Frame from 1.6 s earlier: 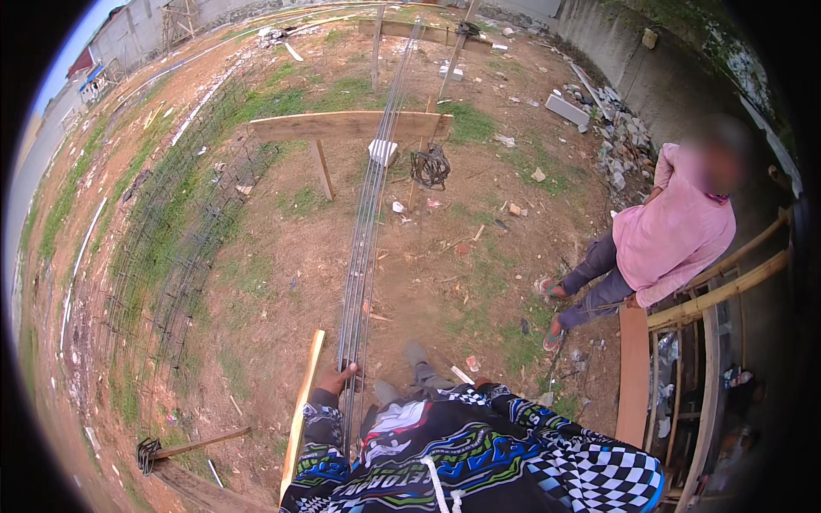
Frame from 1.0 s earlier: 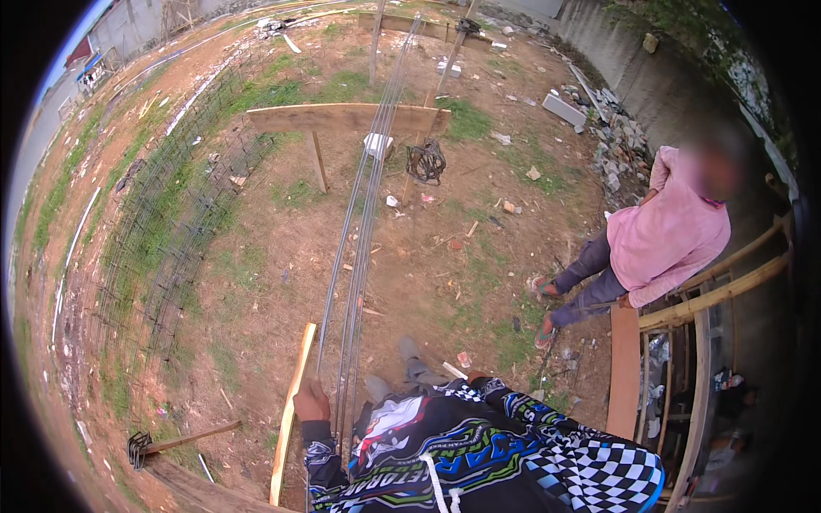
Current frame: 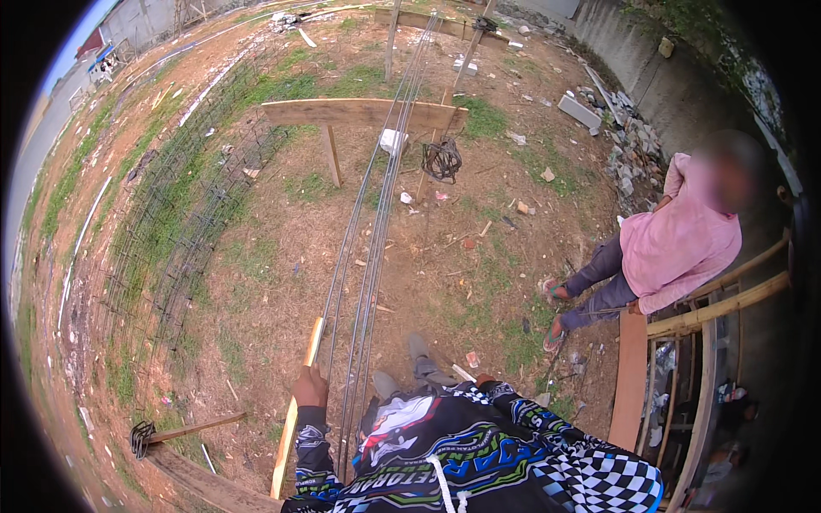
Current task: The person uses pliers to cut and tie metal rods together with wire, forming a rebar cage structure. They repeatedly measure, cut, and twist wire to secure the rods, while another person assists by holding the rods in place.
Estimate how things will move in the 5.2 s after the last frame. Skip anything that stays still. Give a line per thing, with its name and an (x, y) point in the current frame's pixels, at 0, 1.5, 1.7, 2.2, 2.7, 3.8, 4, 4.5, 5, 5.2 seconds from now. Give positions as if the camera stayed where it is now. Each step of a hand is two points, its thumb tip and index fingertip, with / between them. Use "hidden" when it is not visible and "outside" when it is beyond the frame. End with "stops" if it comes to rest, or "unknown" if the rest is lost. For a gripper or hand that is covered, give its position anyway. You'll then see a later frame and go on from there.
long steel rebar rods: (369, 237) (386, 191) (386, 191) (386, 191) (348, 323) (343, 444) (342, 434) (311, 415) (315, 399) (317, 399)
metal bar tool with white handle: (463, 374) (437, 349) (455, 359) (468, 251) (478, 340) (317, 379) (322, 379) (293, 368) stops
left hand: (316, 364)/(316, 379) (82, 190)/(128, 99) (333, 278)/(321, 237) (337, 318)/(317, 297) (326, 374)/(323, 375) (342, 467)/(339, 460) (339, 464)/(338, 458) (312, 461)/(308, 450) (311, 458)/(317, 455) (314, 460)/(319, 455)
right hand: (466, 385)/(475, 383) (445, 368)/(455, 368) (449, 374)/(460, 374) (473, 288)/(477, 297) (468, 350)/(479, 352) (340, 366)/(339, 363) (344, 364)/(344, 361) (313, 358)/(314, 355) stops

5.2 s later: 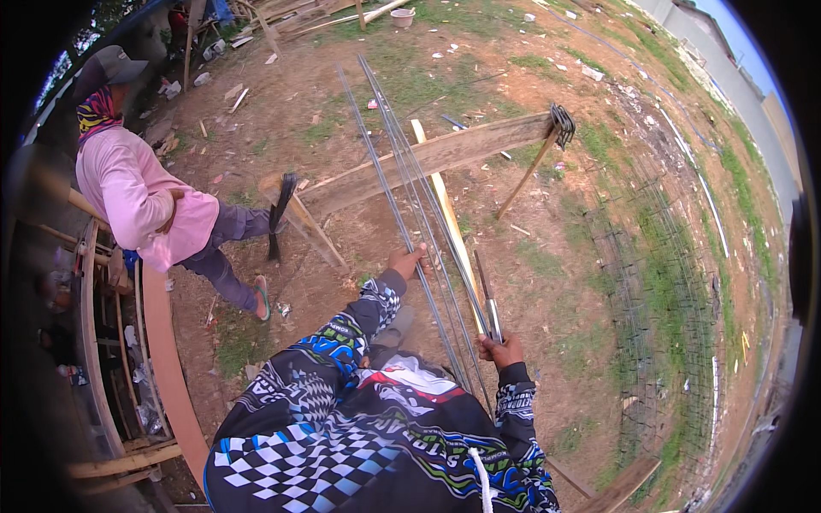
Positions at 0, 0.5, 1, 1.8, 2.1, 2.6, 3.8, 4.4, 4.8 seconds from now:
long steel rebar rods: (455, 314) (456, 317) (459, 315) (451, 328) (395, 174) stops
metal bar tool with white handle: (491, 314) (507, 313) (510, 315) (515, 327) (490, 344) (501, 370) hidden hidden hidden
bundle of rectangular steel stirrups: (562, 124) (562, 124) (562, 124) (562, 124) (562, 124) (562, 124) (564, 132) (572, 152) (571, 146)
left hand: (424, 247)/(422, 254) (416, 254)/(417, 257) (449, 270)/(444, 257) (441, 292)/(440, 272) (424, 305)/(425, 292) (365, 303)/(367, 298) (393, 211)/(391, 207) (382, 201)/(388, 203) (382, 201)/(386, 203)
right hand: (481, 337)/(485, 340) (494, 339)/(498, 338) (494, 335)/(496, 337) (504, 346)/(516, 347) (482, 372)/(496, 371) (497, 389)/(509, 394) (557, 137)/(580, 133) (588, 155)/(570, 172) (585, 144)/(578, 145)

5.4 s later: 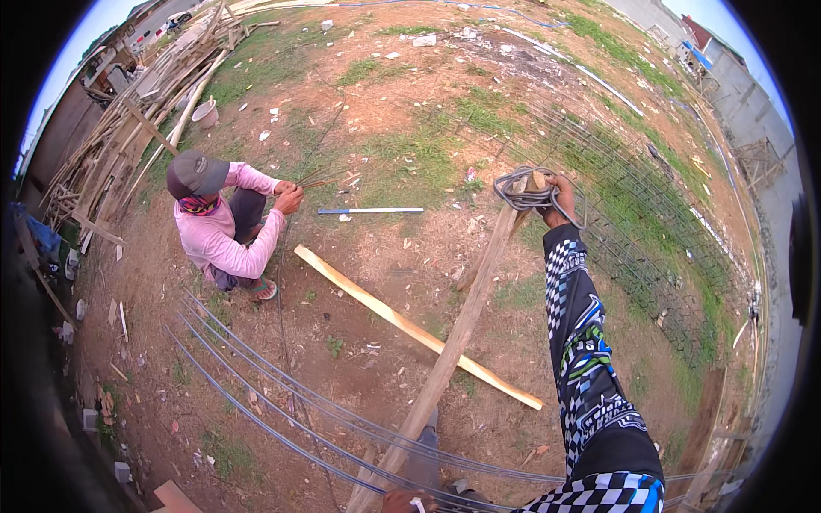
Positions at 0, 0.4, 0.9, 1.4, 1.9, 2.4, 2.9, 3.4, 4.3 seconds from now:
bundle of rectangular steel stirrups: (529, 190) (532, 169) (538, 233) outside outside outside outside outside outside
left hand: (428, 506)/(428, 503) (427, 509)/(424, 503) (433, 499)/(429, 495) outside outside outside outside outside (237, 502)/(251, 501)
right hand: (546, 177)/(537, 176) (553, 169)/(546, 163) (546, 220)/(553, 207) (529, 499)/(531, 477) outside outside outside outside (230, 512)/(236, 506)

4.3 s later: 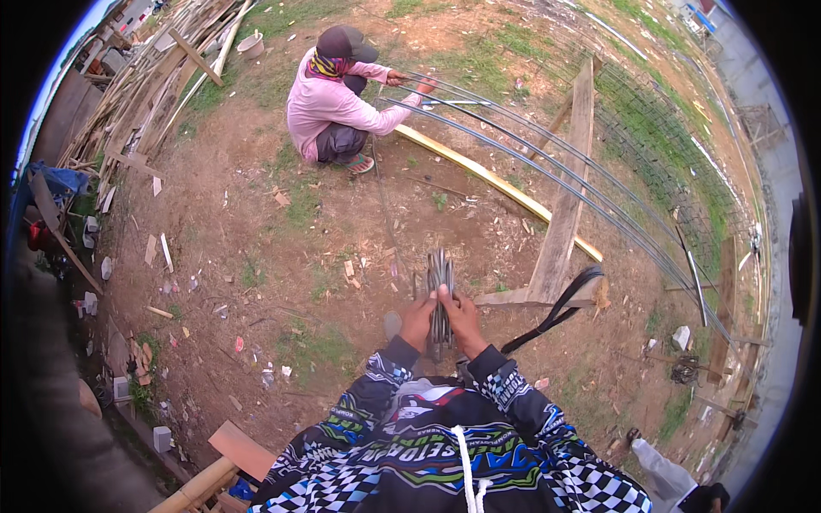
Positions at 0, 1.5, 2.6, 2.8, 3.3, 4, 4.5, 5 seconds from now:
bundle of rectangular steel stirrups: (440, 295) (412, 211) (407, 201) (418, 200) (421, 208) (394, 205) (409, 192) (404, 187)
left hand: (429, 297)/(440, 296) (393, 181)/(404, 192) (417, 167)/(430, 183) (413, 171)/(423, 185) (426, 179)/(434, 192) (393, 166)/(407, 182) (405, 152)/(429, 170) (402, 163)/(411, 170)
right hand: (439, 293)/(437, 292) (406, 228)/(412, 215) (411, 194)/(406, 194) (405, 192)/(413, 193) (421, 204)/(423, 203) (388, 207)/(399, 201) (399, 208)/(411, 189) (397, 199)/(404, 185)

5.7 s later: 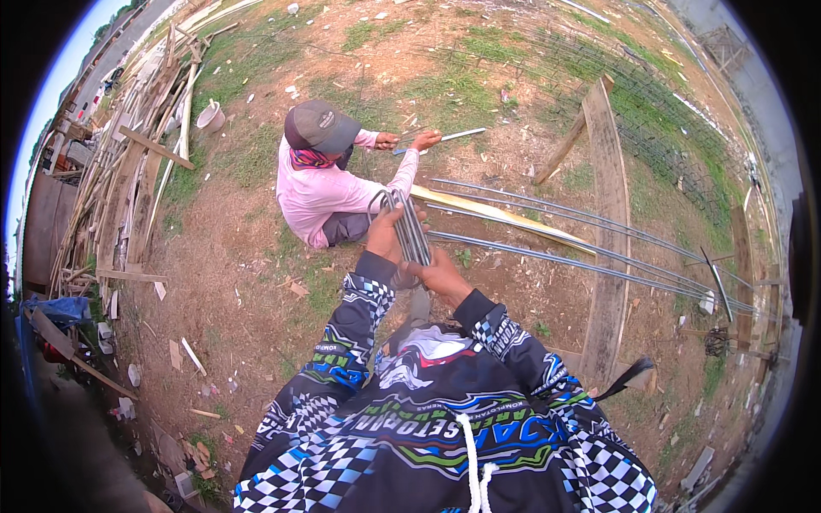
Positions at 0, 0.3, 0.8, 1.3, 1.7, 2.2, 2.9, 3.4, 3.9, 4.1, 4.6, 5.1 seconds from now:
long steel rebar rods: (629, 254) (629, 254) (629, 254) (629, 254) (596, 246) (604, 250) (657, 260) (680, 252) (673, 249) (673, 249) (672, 244) (690, 237)
bundle of rectangular steel stirrups: (408, 233) (426, 215) (435, 206) (515, 229) (467, 217) (468, 220) (593, 248) (600, 249) (616, 253) (616, 252) (614, 248) (626, 249)
left hand: (398, 205)/(412, 208) (416, 173)/(430, 182) (433, 160)/(443, 171) (412, 194)/(415, 198) (417, 214)/(417, 216) (421, 212)/(418, 213) (472, 208)/(500, 201) (471, 196)/(499, 180) (485, 203)/(514, 187) (488, 201)/(517, 186) (487, 200)/(516, 185) (494, 191)/(527, 176)
right hand: (404, 266)/(407, 265) (416, 240)/(420, 233) (428, 227)/(427, 224) (508, 248)/(507, 247) (453, 240)/(453, 233) (456, 243)/(459, 237) (584, 261)/(586, 256) (591, 262)/(591, 266) (612, 258)/(609, 264) (603, 259)/(602, 264) (605, 259)/(606, 255) (627, 260)/(625, 255)

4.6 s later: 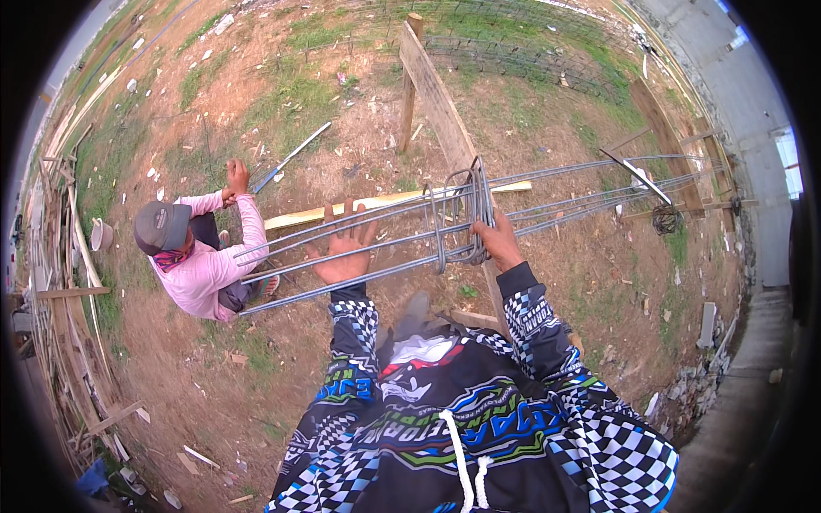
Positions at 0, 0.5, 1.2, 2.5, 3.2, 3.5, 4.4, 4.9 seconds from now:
long steel rebar rods: (526, 205) (545, 193) (578, 190) (382, 265) (406, 259) (426, 251) (480, 242) (466, 231)
bundle of rectangular steel stirrups: (477, 212) (485, 214) (539, 205) (546, 201) stops
single rectangular steel stirrup: (435, 230) (435, 230) (435, 230) (322, 255) (318, 254) (318, 262) (324, 254) (314, 266)
left hand: (303, 240)/(331, 204) (294, 237)/(326, 196) (299, 240)/(327, 204) (225, 261)/(254, 237) (242, 250)/(265, 236) (273, 237)/(272, 233) (303, 217)/(304, 210) (308, 292)/(304, 292)
right hand: (472, 228)/(474, 221) (493, 225)/(491, 217) (545, 212)/(552, 203) (332, 262)/(343, 262) (325, 263)/(337, 266) (320, 273)/(338, 274) (393, 272)/(395, 272) (387, 261)/(385, 267)

